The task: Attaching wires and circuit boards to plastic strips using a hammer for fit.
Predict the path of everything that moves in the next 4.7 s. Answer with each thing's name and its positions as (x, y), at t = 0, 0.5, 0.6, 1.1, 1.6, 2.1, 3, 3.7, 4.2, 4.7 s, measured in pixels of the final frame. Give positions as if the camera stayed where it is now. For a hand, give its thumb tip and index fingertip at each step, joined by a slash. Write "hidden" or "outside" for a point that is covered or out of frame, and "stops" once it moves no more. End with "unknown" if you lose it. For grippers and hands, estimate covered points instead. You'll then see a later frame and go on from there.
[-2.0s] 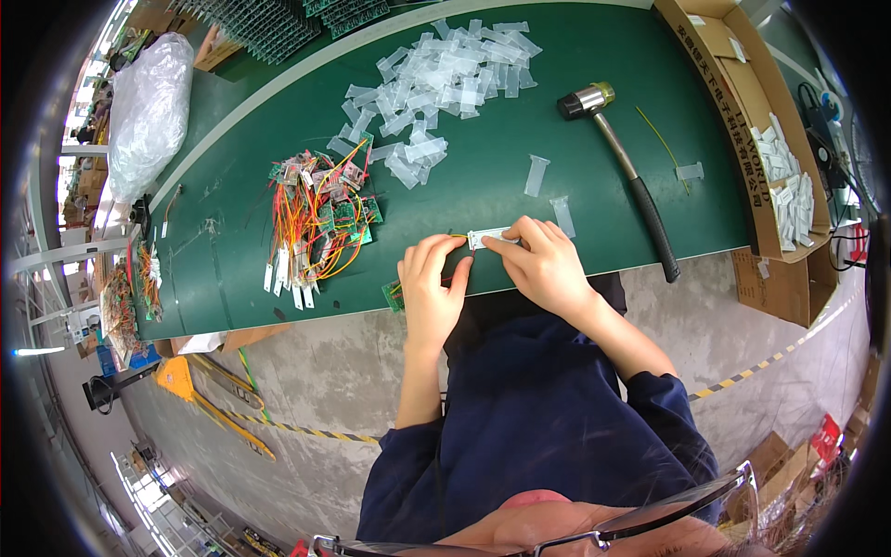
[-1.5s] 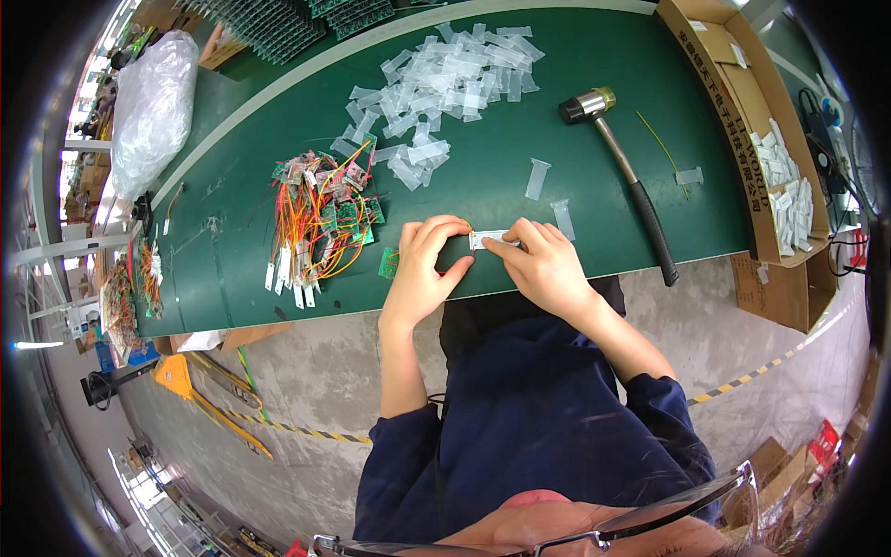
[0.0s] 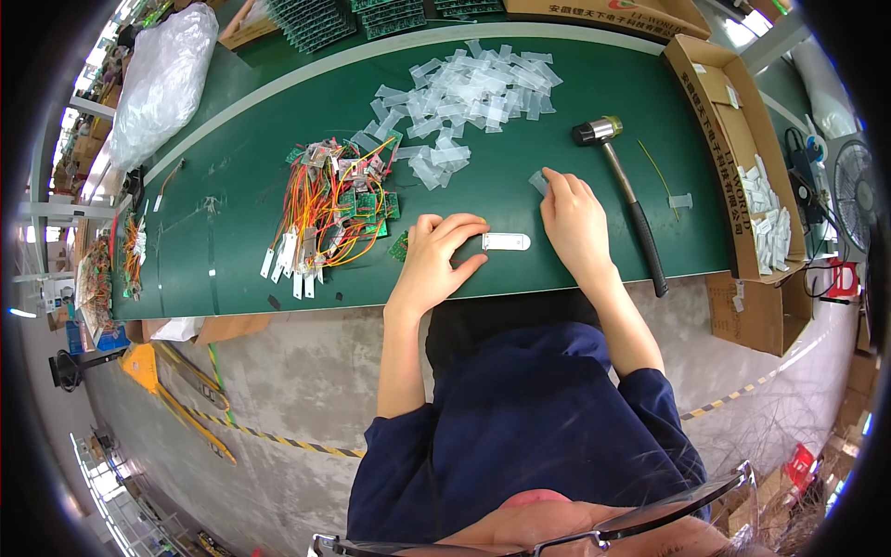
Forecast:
mallet with black grip: (628, 192) (628, 192) (628, 192) (628, 192) (628, 192) (628, 192) (628, 192) (628, 192) (628, 192) (621, 244)
translucent plastic cover: (539, 182) (506, 240) stops
right hand: (546, 194)/(547, 172) (510, 255)/(501, 240) (510, 258)/(501, 241) (507, 252)/(501, 242) (509, 251)/(499, 239) (508, 252)/(501, 240) (509, 248)/(499, 238) (513, 248)/(498, 236) (646, 239)/(656, 213) (651, 317)/(644, 281)

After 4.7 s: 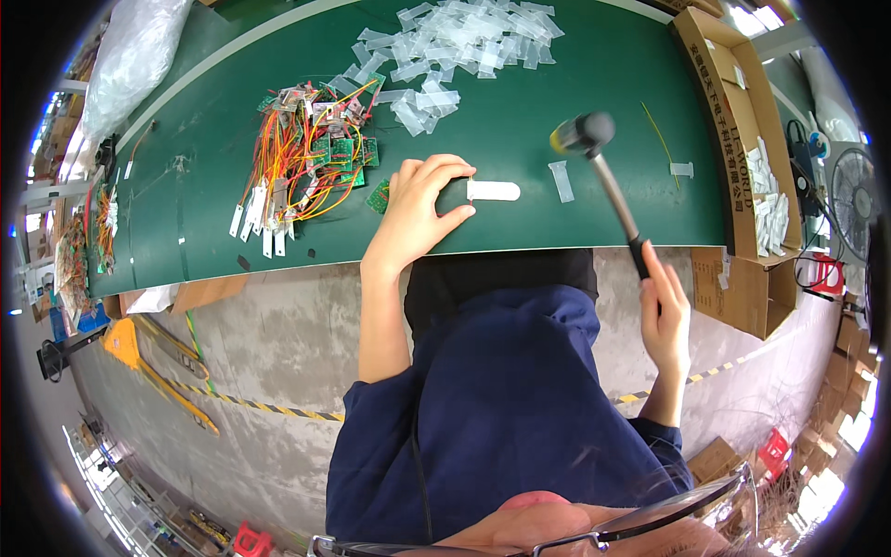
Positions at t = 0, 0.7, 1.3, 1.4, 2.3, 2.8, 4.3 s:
mallet with black grip: (620, 206) (559, 227) (628, 151) stops
wired circuit board with LED strip: (380, 196) (378, 200) (380, 199) (380, 201) (385, 184) outside hidden
white plastic housing: (494, 191) (492, 191) (494, 190) (493, 192) (491, 174) outside hidden
translucent plastic cover: (496, 191) (494, 191) (495, 190) (494, 192) (491, 174) outside hidden
left hand: (467, 215)/(470, 176) (469, 216)/(467, 178) (467, 214)/(472, 173) (468, 215)/(470, 174) (419, 218)/(413, 209) (443, 209)/(442, 199) (447, 179)/(444, 180)
right hand: (647, 286)/(642, 247) (607, 307)/(596, 271) (641, 215)/(653, 186) (638, 202)/(651, 176) (512, 190)/(502, 163) outside (531, 171)/(521, 158)

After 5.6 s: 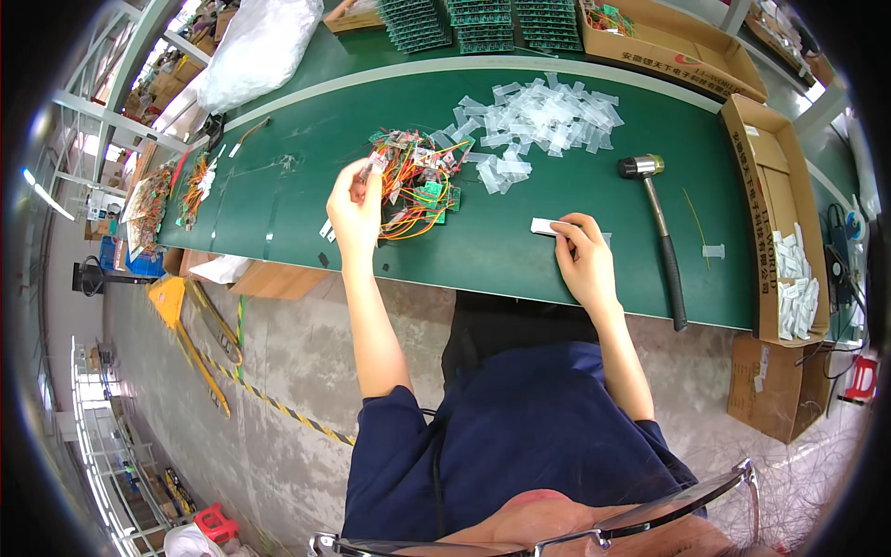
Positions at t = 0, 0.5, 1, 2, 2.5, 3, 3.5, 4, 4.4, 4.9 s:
white plastic housing: (547, 227) (546, 228) (545, 229) (549, 227) (552, 230) (567, 258) (564, 259) (552, 255) stops
wired circuit board with LED strip: (374, 163) (339, 117) (341, 53) (506, 241) (457, 218) stops
left hand: (378, 168)/(373, 163) (339, 122)/(331, 118) (324, 60)/(327, 48) (498, 233)/(498, 220) (528, 303)/(538, 286) (555, 257)/(556, 248) (556, 270)/(557, 261) (526, 265)/(527, 260) stops
right hand: (559, 237)/(555, 228) (559, 239)/(555, 230) (558, 239)/(553, 229) (556, 238)/(557, 218) (560, 242)/(561, 218) (569, 267)/(569, 241) (568, 269)/(568, 257) (558, 271)/(555, 259) stops

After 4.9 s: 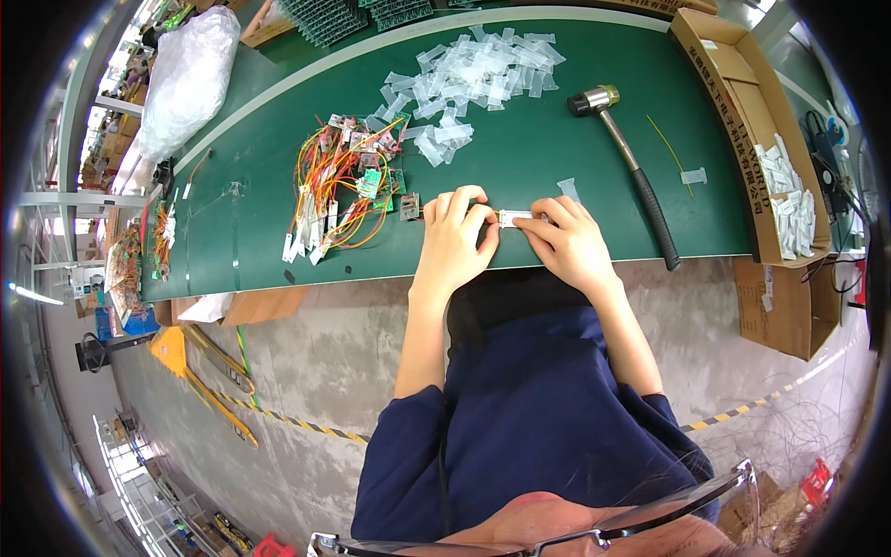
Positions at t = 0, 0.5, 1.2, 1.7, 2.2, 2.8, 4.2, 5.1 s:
translucent plastic cover: (568, 191) (568, 191) (568, 191) (568, 191) (568, 191) (568, 191) (513, 215) (518, 217)
wired circuit board with LED strip: (409, 206) (419, 214) (420, 213) (421, 215) (422, 206) (426, 196) (432, 190) (431, 191)
left hand: (493, 228)/(491, 221) (500, 236)/(499, 231) (497, 239)/(497, 233) (495, 236)/(493, 225) (497, 235)/(496, 209) stops

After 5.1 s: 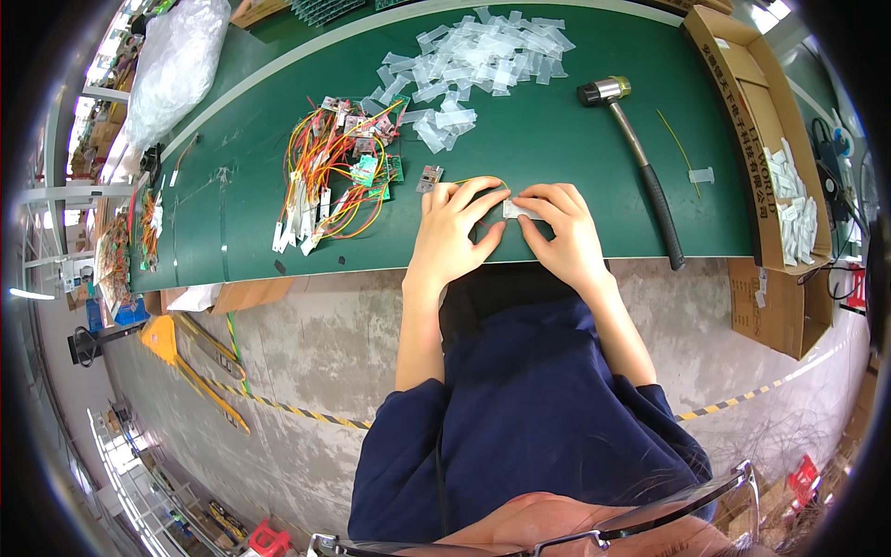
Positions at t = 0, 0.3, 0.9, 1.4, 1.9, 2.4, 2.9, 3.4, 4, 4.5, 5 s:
mallet with black grip: (642, 157) (642, 157) (649, 161) (605, 255) (565, 249) (616, 173) stops
white plastic housing: (522, 210) (524, 210) (527, 210) (525, 208) (536, 210) (527, 209) (525, 192) hidden hidden hidden hidden
wired circuit board with LED strip: (430, 178) (431, 178) (428, 179) (430, 176) (430, 178) (430, 176) (437, 175) outside hidden hidden hidden
white plastic housing: hidden hidden hidden hidden hidden hidden hidden hidden hidden (777, 144) (523, 196)
left hand: (498, 228)/(504, 196) (498, 226)/(506, 195) (498, 226)/(504, 196) (499, 225)/(506, 195) (497, 225)/(501, 197) (499, 224)/(504, 192) (474, 236)/(470, 221) (503, 236)/(499, 232) (492, 226)/(486, 227) (483, 223)/(478, 226) (491, 218)/(487, 220)
right hand: (524, 219)/(520, 203) (526, 216)/(520, 200) (660, 198)/(669, 175) (632, 303)/(632, 274) (601, 298)/(592, 264) (635, 223)/(627, 186) (542, 208)/(534, 188) outside (765, 82)/(765, 78) (777, 153)/(779, 150) (524, 208)/(512, 183)

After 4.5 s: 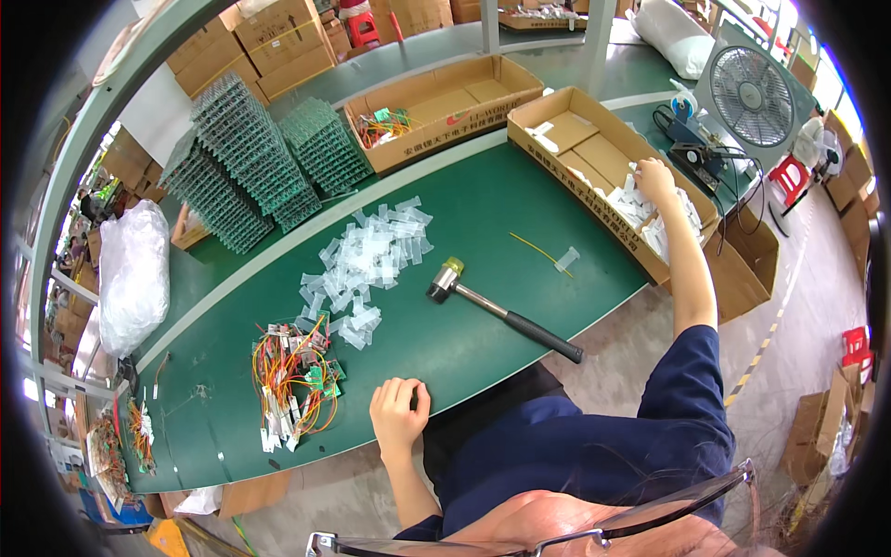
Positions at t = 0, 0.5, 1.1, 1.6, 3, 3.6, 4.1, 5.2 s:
white plastic housing: (633, 167) (436, 355) (431, 346) (426, 354) (425, 355) (425, 355) (450, 350) (477, 347)
wired circuit board with LED strip: hidden hidden hidden hidden (248, 352) (186, 323) (363, 372) (384, 375)
left hand: (419, 386)/(416, 390) (423, 380)/(420, 382) (423, 380)/(421, 383) (321, 382)/(312, 373) (240, 362)/(239, 358) (175, 337)/(176, 326) (354, 382)/(352, 375) (463, 357)/(463, 347)
right hand: (637, 174)/(638, 170) (441, 363)/(424, 349) (448, 362)/(433, 354) (445, 364)/(430, 356) (443, 367)/(429, 358) (443, 367)/(430, 358) (468, 355)/(446, 334) (487, 351)/(471, 332)

